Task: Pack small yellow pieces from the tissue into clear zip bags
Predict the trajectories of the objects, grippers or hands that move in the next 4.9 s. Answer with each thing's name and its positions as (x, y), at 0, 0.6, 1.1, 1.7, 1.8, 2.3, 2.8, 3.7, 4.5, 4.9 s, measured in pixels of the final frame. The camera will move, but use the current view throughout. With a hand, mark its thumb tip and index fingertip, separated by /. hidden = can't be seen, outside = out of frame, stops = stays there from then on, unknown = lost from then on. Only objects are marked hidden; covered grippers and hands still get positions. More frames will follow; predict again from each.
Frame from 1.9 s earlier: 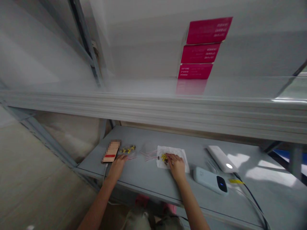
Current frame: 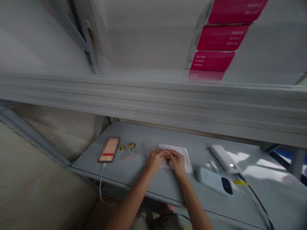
left hand: (164, 154)/(167, 154) (166, 154)/(167, 154) (165, 153)/(166, 155) (164, 154)/(164, 156) (166, 155)/(166, 156) (164, 147)/(168, 151) (166, 146)/(164, 144) (163, 153)/(163, 153) (162, 157)/(162, 155) (163, 156)/(163, 155)
right hand: (167, 152)/(165, 151) (169, 153)/(165, 151) (167, 152)/(165, 152) (169, 153)/(168, 149) (169, 153)/(168, 145) (174, 153)/(172, 145) (174, 153)/(173, 149) (172, 153)/(172, 152) (173, 159)/(171, 156) (174, 157)/(171, 155)

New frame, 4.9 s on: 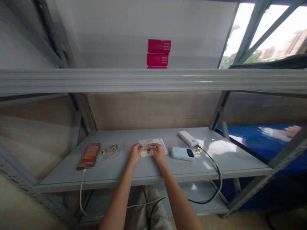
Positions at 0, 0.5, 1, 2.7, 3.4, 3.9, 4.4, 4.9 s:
small clear zip bag: (147, 147) (147, 146) (148, 141) (130, 143) hidden hidden hidden hidden
small clear zip bag: (113, 150) (113, 150) (113, 150) (112, 151) (125, 134) (136, 135) (139, 139) (146, 145)
left hand: (144, 148)/(143, 148) (147, 148)/(146, 150) (147, 148)/(147, 149) (112, 159)/(113, 160) (123, 134)/(124, 131) (131, 134)/(133, 134) (140, 137)/(139, 140) (146, 146)/(148, 147)

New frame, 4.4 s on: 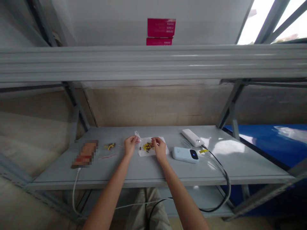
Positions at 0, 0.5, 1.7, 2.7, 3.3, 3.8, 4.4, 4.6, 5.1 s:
small clear zip bag: (137, 137) (145, 143) (148, 144) (143, 138) (146, 143) (146, 143) (146, 141) (145, 141) (146, 143)
left hand: (138, 136)/(138, 138) (145, 145)/(147, 145) (146, 144)/(146, 142) (140, 138)/(138, 135) (142, 143)/(142, 140) (143, 143)/(143, 140) (142, 144)/(142, 143) (142, 144)/(142, 144) (145, 146)/(145, 146)
right hand: (154, 139)/(151, 140) (147, 143)/(146, 142) (150, 143)/(146, 139) (151, 141)/(151, 141) (152, 143)/(151, 143) (152, 142)/(151, 142) (153, 143)/(151, 143) (152, 143)/(150, 143) (148, 145)/(148, 146)

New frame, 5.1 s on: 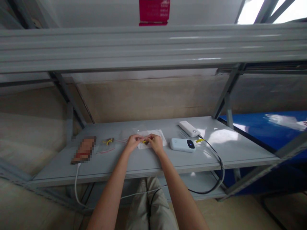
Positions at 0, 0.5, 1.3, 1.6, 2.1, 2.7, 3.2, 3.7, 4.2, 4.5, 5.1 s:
small clear zip bag: (144, 136) (143, 136) (126, 134) (127, 136) (127, 136) hidden hidden hidden hidden hidden hidden
small clear zip bag: (107, 144) (107, 144) hidden hidden (107, 144) (120, 127) (142, 136) stops
left hand: (144, 139)/(143, 139) (143, 137)/(143, 138) (127, 134)/(125, 134) (114, 138)/(111, 133) (99, 155)/(104, 154) (121, 130)/(121, 130) (143, 136)/(142, 138) (144, 137)/(145, 137) (143, 139)/(144, 139) (143, 138)/(145, 137) (141, 137)/(141, 139)

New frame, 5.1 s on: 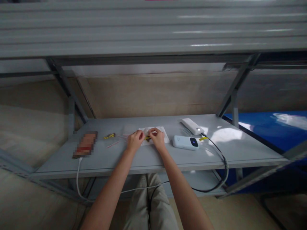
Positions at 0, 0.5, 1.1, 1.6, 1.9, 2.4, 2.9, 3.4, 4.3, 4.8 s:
small clear zip bag: (146, 134) (146, 134) (144, 134) (146, 132) (144, 127) (146, 126) (149, 132) (150, 132) (145, 130) (146, 134)
left hand: (143, 134)/(143, 136) (148, 138)/(147, 130) (141, 133)/(144, 132) (146, 133)/(145, 131) (142, 125)/(142, 124) (146, 123)/(145, 120) (144, 133)/(144, 132) (145, 132)/(145, 130) (143, 138)/(142, 138) (145, 140)/(145, 140)
right hand: (150, 133)/(148, 132) (153, 132)/(149, 132) (143, 138)/(143, 132) (152, 129)/(149, 127) (154, 129)/(153, 127) (155, 132)/(154, 132) (154, 133)/(153, 133) (154, 132)/(153, 133) (150, 136)/(150, 136) (148, 139)/(148, 139)

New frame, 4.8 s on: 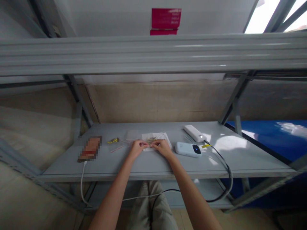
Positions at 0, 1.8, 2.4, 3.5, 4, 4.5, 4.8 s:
small clear zip bag: (149, 139) (132, 137) hidden hidden hidden hidden hidden
small clear zip bag: (115, 144) hidden (150, 138) (153, 139) (151, 137) (147, 132) (150, 129)
right hand: (151, 145)/(151, 145) (153, 141)/(153, 144) (153, 139)/(151, 136) (156, 138)/(153, 135) (159, 135)/(155, 133) (156, 135)/(155, 134) (156, 137)/(155, 136)

